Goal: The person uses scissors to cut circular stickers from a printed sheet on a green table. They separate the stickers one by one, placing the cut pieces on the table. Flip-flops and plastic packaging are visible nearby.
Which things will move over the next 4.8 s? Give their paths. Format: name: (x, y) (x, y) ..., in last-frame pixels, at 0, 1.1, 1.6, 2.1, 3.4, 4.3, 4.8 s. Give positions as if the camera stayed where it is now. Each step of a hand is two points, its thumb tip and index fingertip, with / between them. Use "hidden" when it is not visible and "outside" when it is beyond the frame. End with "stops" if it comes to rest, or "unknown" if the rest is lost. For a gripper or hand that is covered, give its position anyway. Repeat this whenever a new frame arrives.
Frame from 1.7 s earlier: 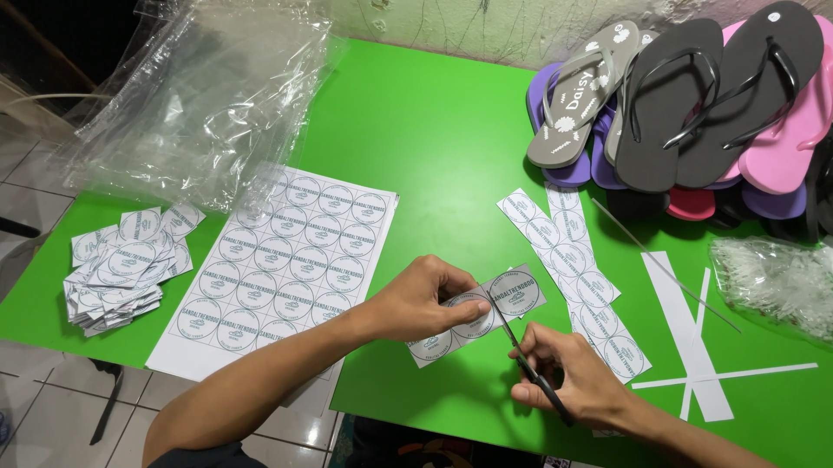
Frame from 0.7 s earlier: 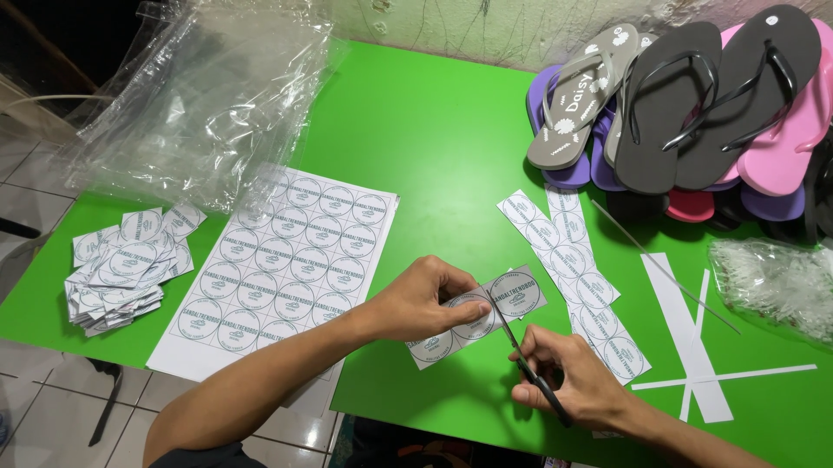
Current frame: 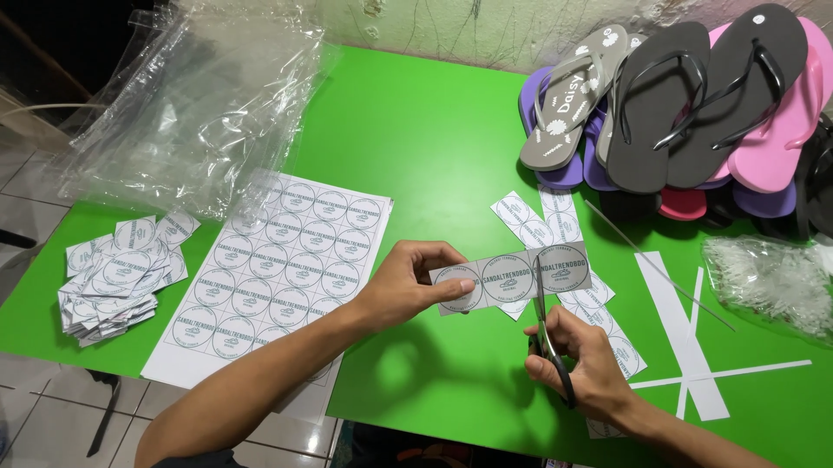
black-handled scissors: (548, 341) (546, 340) (546, 339) (546, 339) (547, 340) (544, 338) (528, 355)
short printed sticker strip: (509, 277) (511, 276) (510, 275) (510, 274) (510, 275) (480, 272) (482, 262)
right hand: (525, 362)/(543, 350) (524, 359)/(542, 350) (524, 358)/(545, 349) (523, 358)/(544, 349) (525, 359)/(546, 346) (524, 355)/(544, 345) (514, 387)/(528, 362)

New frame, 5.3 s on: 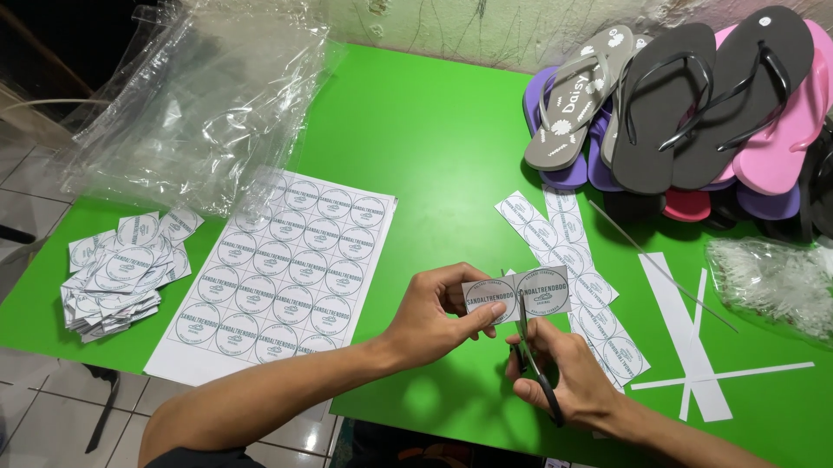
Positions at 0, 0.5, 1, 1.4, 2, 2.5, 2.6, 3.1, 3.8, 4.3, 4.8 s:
short printed sticker strip: (515, 295) (515, 295) (514, 296) (513, 296) (511, 295) (509, 295) (509, 295) (508, 294) (507, 293) (505, 294) (484, 299)

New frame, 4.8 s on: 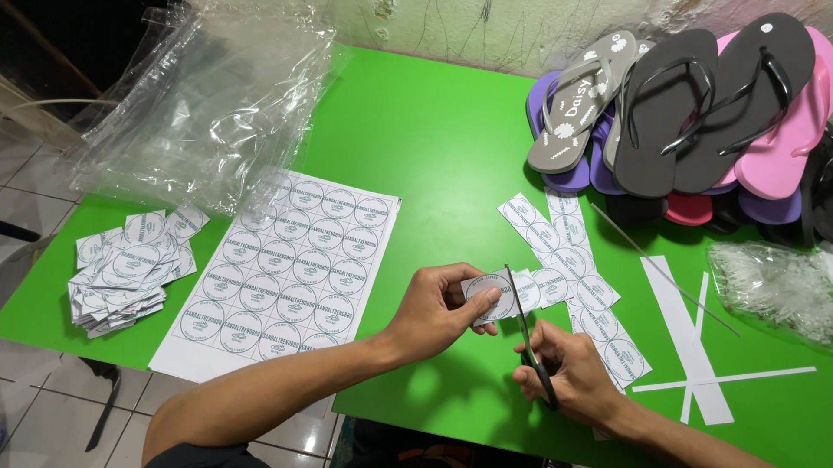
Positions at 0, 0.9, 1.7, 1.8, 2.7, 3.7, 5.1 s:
black-handled scissors: (530, 346) (616, 264) (562, 283) (566, 278) (603, 270) (641, 283) (561, 329)
short printed sticker strip: (489, 296) (510, 308) (459, 308) stops
printed sticker strip: (544, 243) (544, 243) (525, 263) (525, 263) (562, 259) (534, 300) (508, 221)
printed sticker strip: (570, 233) (570, 233) (554, 249) (552, 249) (587, 245) (608, 236) (608, 236)
printed sticker strip: (613, 343) (613, 343) (577, 366) (576, 365) (601, 358) (606, 364) hidden
left hand: (500, 295)/(499, 295) (510, 347)/(531, 309) (501, 345)/(528, 313) (505, 350)/(527, 318) (505, 334)/(502, 298) (484, 284)/(485, 263) (456, 235)/(458, 220)
right hand: (509, 374)/(533, 363) (593, 298)/(624, 263) (546, 305)/(577, 274) (563, 303)/(589, 272) (598, 298)/(618, 270) (590, 304)/(613, 275) (559, 362)/(559, 340)

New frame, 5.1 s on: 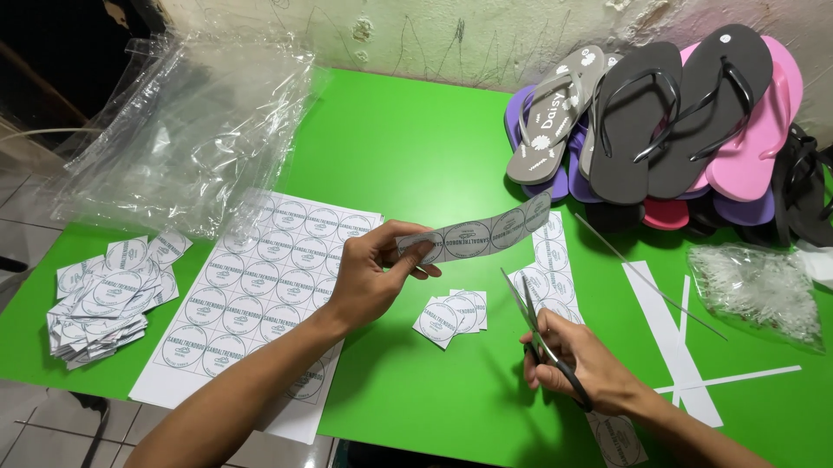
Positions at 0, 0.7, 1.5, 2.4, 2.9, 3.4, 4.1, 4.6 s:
black-handled scissors: (540, 341) (547, 335) (560, 330) (563, 327) stops
printed sticker strip: (476, 237) (497, 235) (513, 264) stops
left hand: (430, 252)/(432, 237) (428, 250)/(434, 236) (445, 270)/(452, 258) stops
right hand: (538, 375)/(541, 352) (530, 360)/(549, 343) (540, 348)/(541, 324) (543, 344)/(542, 321) (544, 344)/(545, 325) (544, 343)/(546, 326) (545, 343)/(552, 332) (542, 340)/(551, 333)

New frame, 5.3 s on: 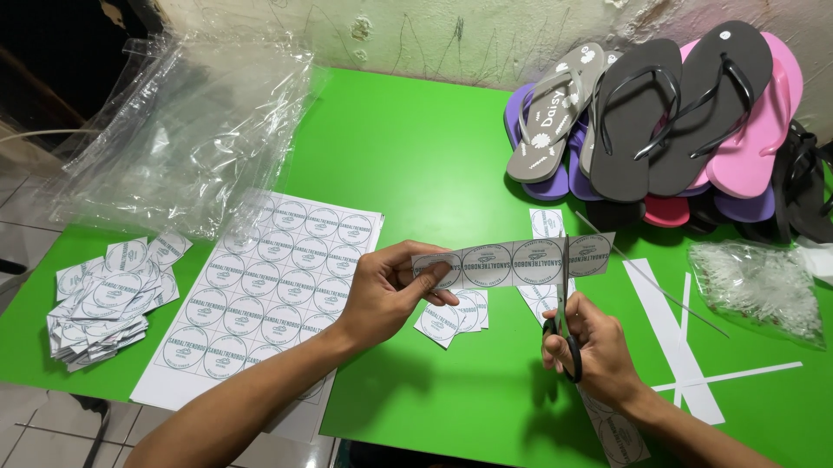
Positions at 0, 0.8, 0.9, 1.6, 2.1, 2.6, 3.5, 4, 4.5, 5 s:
black-handled scissors: (564, 317) (563, 315) (564, 315) (559, 314) (535, 348) (539, 342) (541, 340) stops
printed sticker strip: (513, 264) (511, 262) (512, 262) (484, 263) (492, 268) (504, 281) stops
left hand: (447, 273)/(454, 258) (448, 274)/(453, 261) (448, 274)/(453, 262) (443, 270)/(446, 263) (453, 280)/(454, 269) (464, 294)/(466, 281) stops
right hand: (545, 340)/(554, 332) (544, 341)/(562, 335) (544, 342)/(560, 335) (540, 338)/(561, 332) (523, 374)/(538, 355) (529, 369)/(541, 351) (531, 366)/(524, 344) (530, 363)/(527, 344) (528, 365)/(537, 350) (520, 357)/(536, 348)

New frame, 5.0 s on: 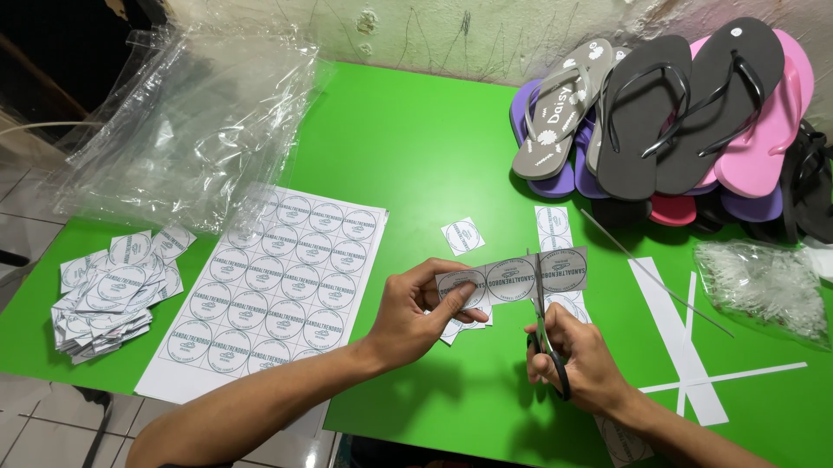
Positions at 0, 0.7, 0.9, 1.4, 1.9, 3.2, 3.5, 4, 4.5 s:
black-handled scissors: (544, 331) (543, 329) (544, 329) (544, 328) (543, 328) (520, 359) stops
left hand: (471, 292)/(473, 281) (472, 292)/(473, 281) (472, 292)/(474, 282) (471, 292)/(473, 281) (470, 291)/(471, 279) (490, 308)/(481, 289) (495, 316)/(486, 298) stops
right hand: (525, 355)/(540, 346) (524, 355)/(547, 345) (525, 351)/(546, 344) (525, 352)/(548, 344) (522, 357)/(548, 346) (507, 386)/(526, 364) stops

